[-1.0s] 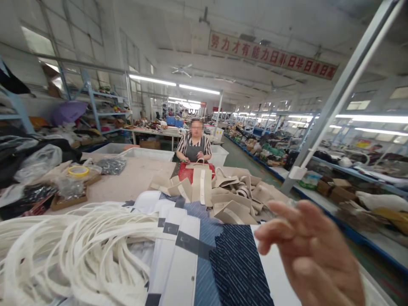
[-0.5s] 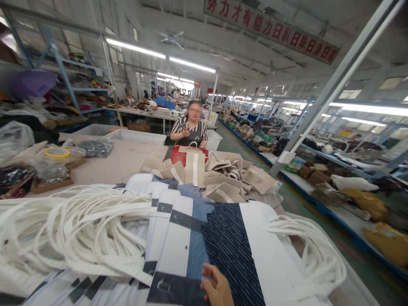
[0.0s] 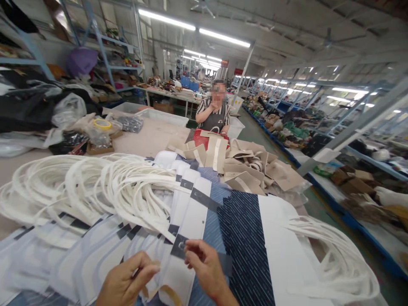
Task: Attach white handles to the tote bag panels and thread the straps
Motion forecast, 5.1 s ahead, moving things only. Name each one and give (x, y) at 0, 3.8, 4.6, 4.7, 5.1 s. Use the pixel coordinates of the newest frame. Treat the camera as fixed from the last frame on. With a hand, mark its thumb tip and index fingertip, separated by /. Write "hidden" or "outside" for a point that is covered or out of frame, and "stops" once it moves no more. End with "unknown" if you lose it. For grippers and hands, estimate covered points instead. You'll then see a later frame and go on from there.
blue and white tote bag panel: (201, 238) (289, 274) (279, 261) stops
tape strip with tan backing: (167, 293) (175, 298) (170, 304) (167, 300) (160, 291)
left hand: (158, 266)/(146, 284) (180, 267)/(170, 281) (180, 282)/(166, 291) (176, 277)/(170, 279) (169, 264)/(166, 277)
right hand: (186, 254)/(182, 248) (350, 285)/(353, 285) (182, 282)/(178, 289) (181, 277)/(176, 281) (181, 255)/(177, 258)

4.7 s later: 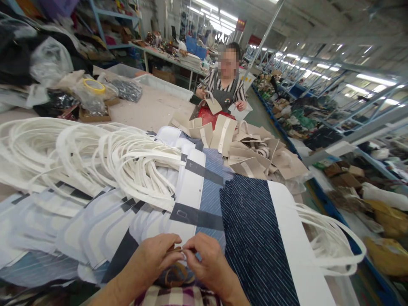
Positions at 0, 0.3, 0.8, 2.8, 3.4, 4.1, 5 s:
blue and white tote bag panel: (200, 202) (200, 202) (200, 202) (270, 239) (261, 230) stops
tape strip with tan backing: (175, 270) (168, 261) (159, 250) hidden (174, 270) (168, 260) (160, 248)
left hand: (184, 252)/(177, 252) (177, 240)/(174, 250) (168, 223)/(167, 231) (206, 253)/(191, 257) (185, 248)/(178, 249) (172, 222)/(169, 230) (172, 228)/(170, 238)
right hand: (188, 251)/(183, 255) (187, 231)/(183, 234) (200, 188)/(201, 191) (306, 246)/(305, 242) (189, 246)/(186, 251) (201, 181)/(201, 185) (164, 208)/(167, 199)

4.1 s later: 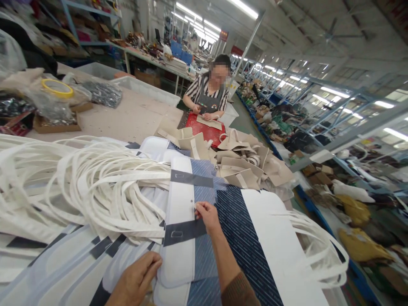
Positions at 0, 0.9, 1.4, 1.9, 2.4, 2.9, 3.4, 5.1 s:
blue and white tote bag panel: (193, 219) (194, 217) (213, 227) (267, 256) (263, 249) (263, 249) (263, 249) hidden
blue and white tote bag panel: hidden hidden (196, 224) (196, 224) (196, 224) (196, 224) (196, 224) (269, 256)
left hand: (163, 262)/(159, 272) (163, 274)/(161, 286) unknown
right hand: (195, 202)/(195, 205) (152, 244)/(156, 231) (225, 230)/(216, 224) (324, 272)/(319, 272) outside (185, 259)/(181, 264) (194, 202)/(193, 205) (327, 268)/(325, 269)

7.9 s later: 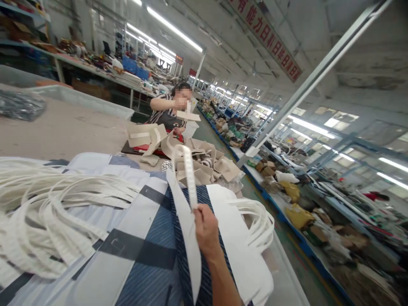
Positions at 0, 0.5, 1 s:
blue and white tote bag panel: (185, 229) (225, 247) (211, 248)
right hand: (196, 212)/(192, 212) (261, 237)/(263, 241) outside

